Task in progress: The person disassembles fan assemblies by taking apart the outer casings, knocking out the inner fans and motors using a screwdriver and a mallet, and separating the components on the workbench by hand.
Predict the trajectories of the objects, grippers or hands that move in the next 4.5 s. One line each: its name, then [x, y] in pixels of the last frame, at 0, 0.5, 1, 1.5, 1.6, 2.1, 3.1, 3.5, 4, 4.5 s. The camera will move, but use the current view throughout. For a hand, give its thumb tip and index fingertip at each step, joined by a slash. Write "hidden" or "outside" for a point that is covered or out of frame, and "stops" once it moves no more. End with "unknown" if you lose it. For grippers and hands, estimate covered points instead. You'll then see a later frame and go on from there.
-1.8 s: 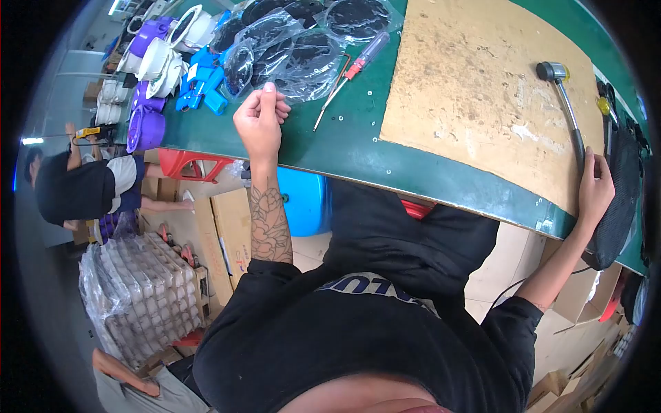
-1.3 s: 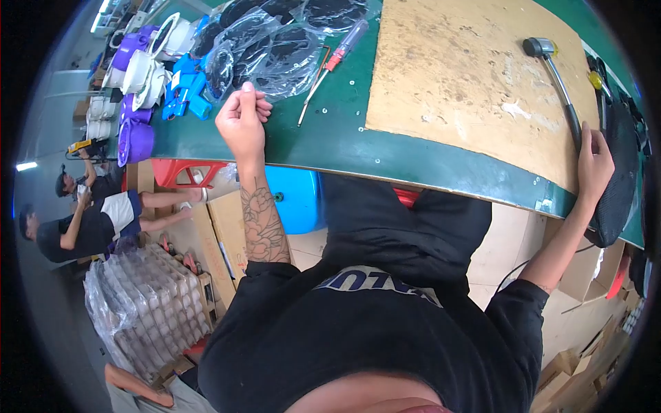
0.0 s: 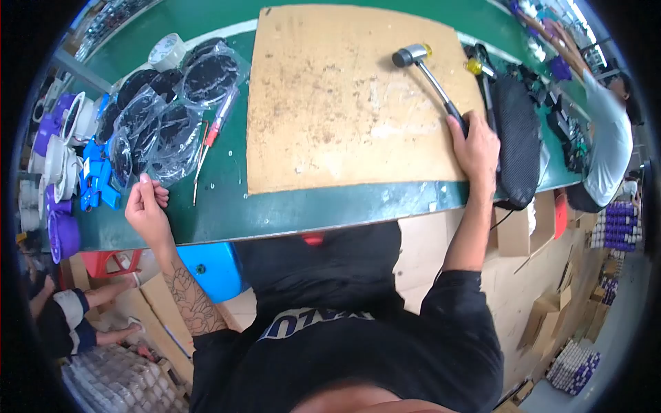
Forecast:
mallet with yellow and black head: [442, 95] [465, 85] [437, 96] stops
right hand: [452, 118]/[467, 121] [450, 103]/[455, 127] [438, 108]/[428, 108] [443, 110]/[432, 107] stops

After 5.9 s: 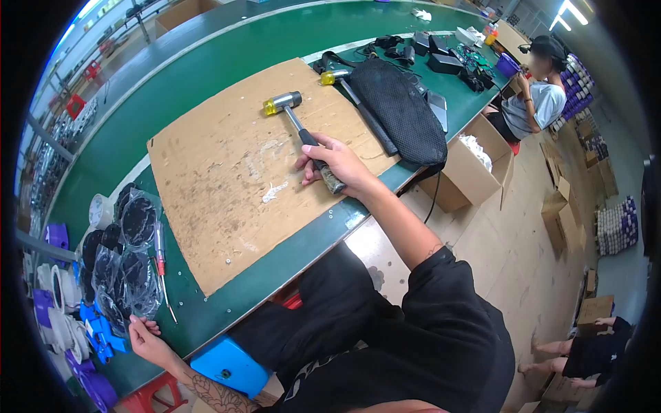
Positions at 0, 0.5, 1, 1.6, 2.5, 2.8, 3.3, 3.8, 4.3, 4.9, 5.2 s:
mallet with yellow and black head: [302, 131] [302, 131] [303, 130] [303, 130] [303, 129] [303, 130] [303, 130] [303, 130] [292, 136] stops
right hand: [306, 147]/[300, 138] [307, 147]/[301, 138] [308, 147]/[300, 137] [307, 146]/[300, 139] [308, 147]/[300, 139] [308, 147]/[302, 136] [307, 146]/[302, 137] [307, 146]/[300, 142] [301, 147]/[294, 146] [300, 148]/[295, 150] [299, 148]/[293, 152]

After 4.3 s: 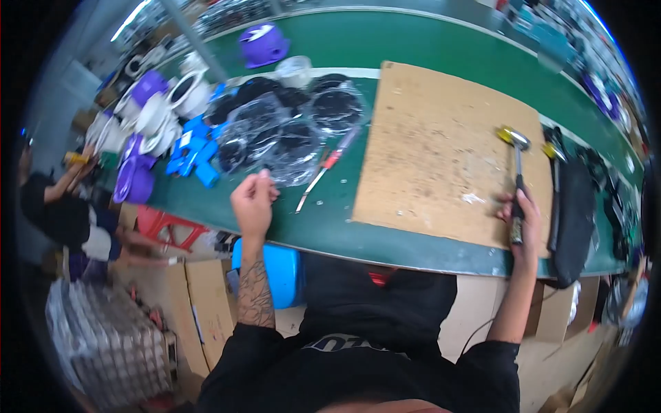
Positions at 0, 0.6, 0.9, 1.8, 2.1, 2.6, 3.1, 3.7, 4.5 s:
mallet with yellow and black head: [518, 176] [518, 176] [518, 177] [520, 179] [523, 186] [527, 187] [523, 181] [523, 180] [522, 174]
purple fan base with circuit board: [265, 53] [265, 53] [265, 53] [265, 53] [265, 53] [265, 53] [265, 53] [265, 53] [335, 32]
purple ring casing: [262, 41] [262, 41] [262, 41] [262, 41] [262, 41] [262, 41] [262, 41] [262, 41] [335, 20]
left hand: [265, 172]/[272, 185] [265, 171]/[273, 185] [264, 171]/[272, 184] [261, 169]/[271, 182] [261, 169]/[270, 182] [265, 169]/[272, 184] [263, 171]/[273, 185] [310, 57]/[322, 68] [333, 36]/[337, 35]

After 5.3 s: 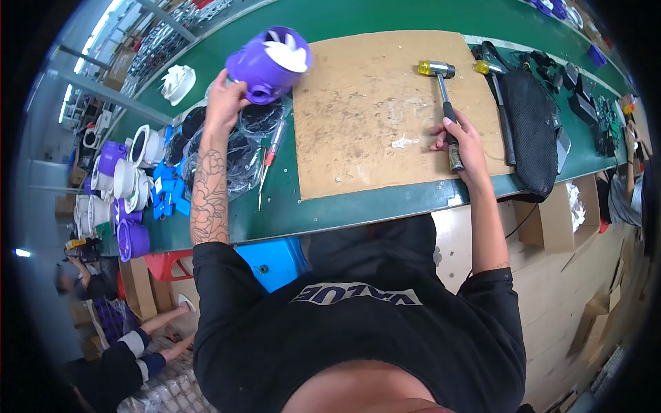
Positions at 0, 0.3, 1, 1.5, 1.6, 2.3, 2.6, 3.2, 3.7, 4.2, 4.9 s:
mallet with yellow and black head: [447, 105] [447, 105] [449, 105] [447, 105] [447, 105] [450, 105] [461, 71] outside [467, 44] [459, 108] [461, 111]
screwdriver with red and clear handle: [268, 159] [271, 151] [276, 134] [296, 73] [311, 71] [333, 76] [327, 73] [321, 75] [321, 75] [264, 130] [277, 139]
purple fan base with circuit board: [255, 76] [309, 77] [337, 98] [337, 98] [337, 98] [337, 98] [337, 98] [337, 98] [337, 98] [337, 98] [334, 76]
purple ring casing: [281, 60] [331, 97] [344, 136] [344, 136] [344, 136] [344, 136] [344, 136] [344, 136] [344, 136] [344, 136] [341, 129]
white fan blade with black hub: [286, 54] hidden hidden hidden hidden hidden hidden hidden hidden hidden [312, 114]
left hand: [247, 85]/[240, 67] [285, 107]/[296, 73] [279, 143]/[273, 125] [286, 61]/[272, 38] [308, 61]/[294, 40] [341, 81]/[336, 64] [334, 80]/[330, 67] [334, 82]/[331, 69] [335, 83]/[330, 70] [275, 129]/[264, 120] [333, 139]/[302, 104]
right hand: [445, 120]/[442, 108] [445, 118]/[441, 106] [446, 118]/[441, 109] [446, 117]/[441, 108] [447, 118]/[443, 108] [448, 114]/[443, 106] [469, 95]/[461, 75] [459, 49]/[441, 2] [477, 78]/[463, 28] [454, 130]/[453, 104] [348, 93]/[362, 81]

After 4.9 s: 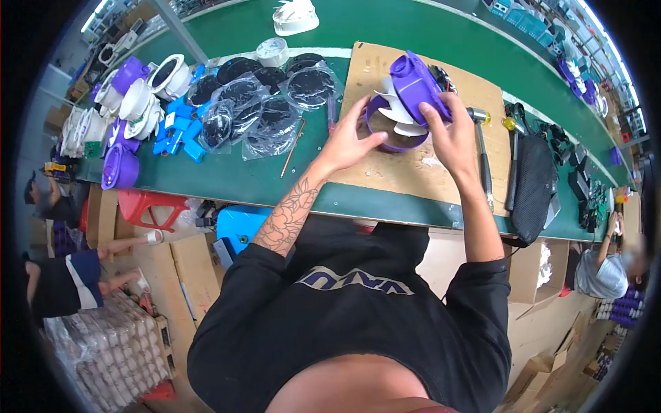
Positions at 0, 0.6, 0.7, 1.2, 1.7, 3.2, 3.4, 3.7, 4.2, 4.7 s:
purple fan base with circuit board: [419, 88] [428, 89] [434, 88] [428, 95] [428, 103] [462, 24] [481, 30] [506, 39] stops
purple ring casing: [393, 131] [404, 135] [404, 135] [404, 135] [414, 134] [453, 41] [470, 43] [501, 50] stops
white fan blade with black hub: [399, 110] [403, 110] [399, 111] [359, 112] [347, 116] [377, 57] [430, 19] [444, 24] [489, 50] [489, 50]
left hand: [387, 137]/[366, 96] [385, 118]/[398, 113] [382, 116]/[395, 112] [319, 115]/[318, 112] [308, 122]/[304, 117] [337, 72]/[334, 69] [382, 28]/[379, 30] [406, 18]/[402, 17] [382, 35]/[385, 34] [373, 27]/[373, 29]
right hand: [424, 106]/[434, 101] [435, 100]/[439, 99] [441, 99]/[443, 99] [419, 130]/[428, 115] [421, 141]/[426, 128] [458, 46]/[457, 30] [475, 48]/[474, 37] [489, 86]/[496, 69] [486, 178]/[498, 166] [485, 174]/[496, 167]

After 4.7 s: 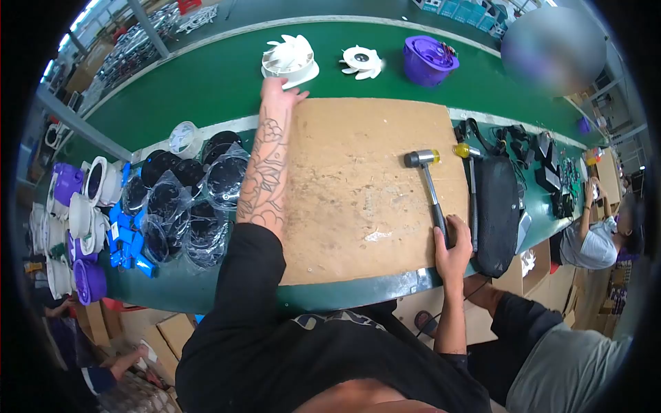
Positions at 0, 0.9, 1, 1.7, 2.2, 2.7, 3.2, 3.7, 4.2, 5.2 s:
white fan assembly: [290, 61] [290, 61] [290, 61] [353, 46] [319, 63] [313, 260] [345, 273] [417, 315] [443, 348] outside
left hand: [284, 78]/[287, 77] [284, 69]/[285, 72] [288, 68]/[290, 74] [328, 58]/[331, 52] [275, 82]/[277, 69] [285, 229]/[273, 205] [287, 241]/[276, 210] [320, 286]/[279, 200] [309, 245]/[325, 206] [358, 300]/[348, 252]
right hand: [440, 230]/[452, 219] [445, 231]/[455, 221] [446, 230]/[455, 221] [447, 230]/[456, 223] [444, 231]/[459, 218] [301, 208]/[344, 137] [318, 218]/[365, 158] [367, 226]/[387, 169] [434, 277]/[407, 212] unknown

